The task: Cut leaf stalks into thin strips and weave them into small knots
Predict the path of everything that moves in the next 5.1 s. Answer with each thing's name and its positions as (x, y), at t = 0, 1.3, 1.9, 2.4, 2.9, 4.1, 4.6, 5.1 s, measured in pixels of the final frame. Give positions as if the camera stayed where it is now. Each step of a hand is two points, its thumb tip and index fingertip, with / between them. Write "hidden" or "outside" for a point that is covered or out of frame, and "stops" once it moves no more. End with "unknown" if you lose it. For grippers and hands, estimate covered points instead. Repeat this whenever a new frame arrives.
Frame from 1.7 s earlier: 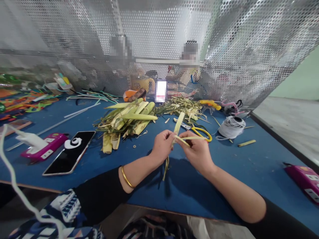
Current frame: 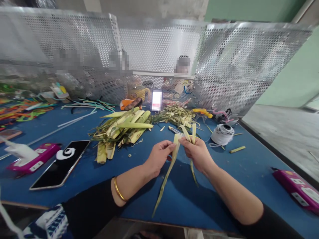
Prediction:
bunch of pale green leaf strips: (174, 156) (179, 163) (179, 165) (180, 166) (182, 167) (173, 160) (172, 162) (173, 159)
left hand: (179, 144)/(174, 151) (176, 145)/(176, 148) (176, 145)/(176, 149) (176, 145)/(176, 150) (176, 145)/(176, 150) (172, 142)/(172, 146) stops
right hand: (178, 140)/(183, 144) (176, 142)/(179, 145) (174, 145)/(179, 146) (176, 144)/(179, 147) (179, 143)/(180, 149) (170, 149)/(175, 152) (177, 150)/(176, 151) (174, 148)/(177, 152)

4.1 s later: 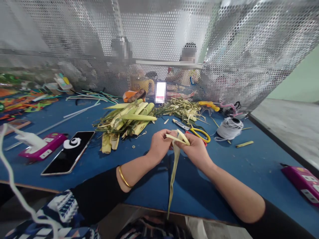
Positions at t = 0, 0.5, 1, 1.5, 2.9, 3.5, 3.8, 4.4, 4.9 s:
bunch of pale green leaf strips: (176, 153) (175, 154) (177, 151) (177, 146) (157, 127) (183, 144) (183, 143) (178, 148) (173, 147)
left hand: (176, 135)/(176, 139) (178, 135)/(176, 142) (177, 137)/(177, 142) (176, 133)/(174, 141) (161, 125)/(163, 129) (180, 138)/(182, 144) (175, 136)/(179, 138) (170, 125)/(174, 127) (166, 127)/(170, 129)
right hand: (174, 141)/(179, 145) (181, 142)/(180, 143) (178, 141)/(181, 144) (175, 142)/(179, 147) (256, 134)/(253, 136) (180, 136)/(181, 139) (179, 137)/(181, 141) (175, 145)/(182, 152) (175, 142)/(181, 151)

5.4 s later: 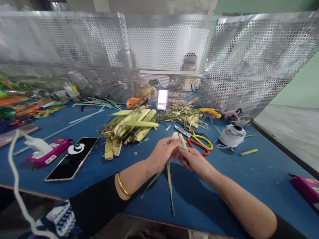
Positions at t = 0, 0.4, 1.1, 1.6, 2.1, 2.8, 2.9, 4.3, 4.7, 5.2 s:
bunch of pale green leaf strips: (169, 158) (167, 157) (168, 159) (168, 156) (163, 157) (170, 172) (171, 165) (176, 147) (172, 135) (181, 144)
left hand: (185, 139)/(183, 147) (174, 130)/(176, 139) (186, 138)/(184, 143) (178, 133)/(177, 142) (166, 128)/(168, 134) (183, 140)/(182, 150) (175, 132)/(174, 141) (181, 147)/(179, 151) (173, 136)/(174, 144) (181, 146)/(182, 153)
right hand: (176, 144)/(177, 160) (174, 147)/(173, 160) (174, 145)/(177, 163) (170, 150)/(173, 163) (177, 157)/(182, 167) (189, 136)/(180, 131) (190, 132)/(183, 133) (184, 147)/(188, 156) (196, 133)/(197, 135) (186, 139)/(189, 142)

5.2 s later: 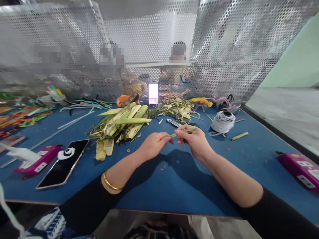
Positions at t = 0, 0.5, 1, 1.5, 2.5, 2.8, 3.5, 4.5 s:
bunch of pale green leaf strips: (170, 137) (171, 136) (168, 137) (156, 137) stops
scissors with red and yellow handles: (183, 127) (183, 127) (183, 127) (184, 129) (170, 138) stops
left hand: (171, 138)/(173, 145) (172, 135)/(172, 146) (167, 138)/(168, 147) (162, 134)/(164, 142) (162, 136)/(164, 144) (164, 136)/(165, 144) (164, 137)/(166, 144) (163, 136)/(165, 142)
right hand: (175, 131)/(178, 133) (172, 133)/(176, 137) (173, 132)/(173, 136) (194, 136)/(191, 134) (191, 139)/(190, 139) (190, 138)/(191, 142) (210, 128)/(208, 129) (204, 137)/(203, 139)

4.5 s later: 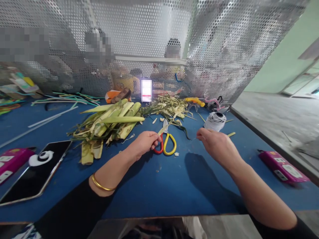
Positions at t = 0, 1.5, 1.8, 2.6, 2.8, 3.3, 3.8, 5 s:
bunch of pale green leaf strips: (152, 139) (147, 146) (145, 143) (147, 144) (146, 145) (146, 145) (147, 144) (157, 148)
scissors with red and yellow handles: (165, 139) (165, 139) (163, 137) (208, 154) (202, 154) (198, 150) (204, 153) (204, 153)
spool of white string: (215, 122) (202, 118) stops
left hand: (159, 136)/(161, 142) (156, 134)/(157, 136) (153, 132)/(154, 134) (155, 135)/(156, 137) (155, 134)/(156, 136) (155, 134)/(156, 136) (158, 132)/(158, 136) (169, 135)/(171, 139)
right hand: (198, 137)/(198, 138) (197, 115)/(201, 108) (161, 143)/(165, 137) (203, 159)/(204, 163) (196, 154)/(193, 156) (190, 148)/(192, 147) (171, 130)/(171, 134) (171, 137)/(167, 135)

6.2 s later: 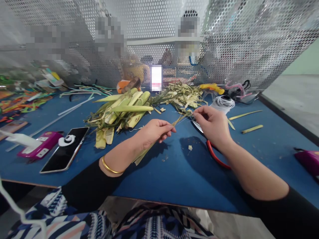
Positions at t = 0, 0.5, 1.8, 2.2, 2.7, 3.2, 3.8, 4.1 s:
bunch of pale green leaf strips: (159, 137) (159, 140) (155, 126) (159, 128) (168, 129) (156, 133) (157, 128) (163, 138)
short piece of white string: (183, 119) (181, 129) (171, 124) (171, 126) (180, 128) (171, 129) (168, 127) (180, 137)
left hand: (172, 127)/(175, 133) (173, 140)/(174, 147) (168, 120)/(169, 124) (170, 124)/(171, 128) (177, 127)/(179, 132) (170, 130)/(171, 135) (167, 123)/(169, 127) (176, 141)/(176, 146)
right hand: (195, 114)/(194, 118) (190, 121)/(184, 126) (176, 134)/(174, 138) (174, 136)/(175, 145) (188, 116)/(191, 118) (174, 135)/(174, 142) (175, 128)/(174, 132) (179, 128)/(182, 132)

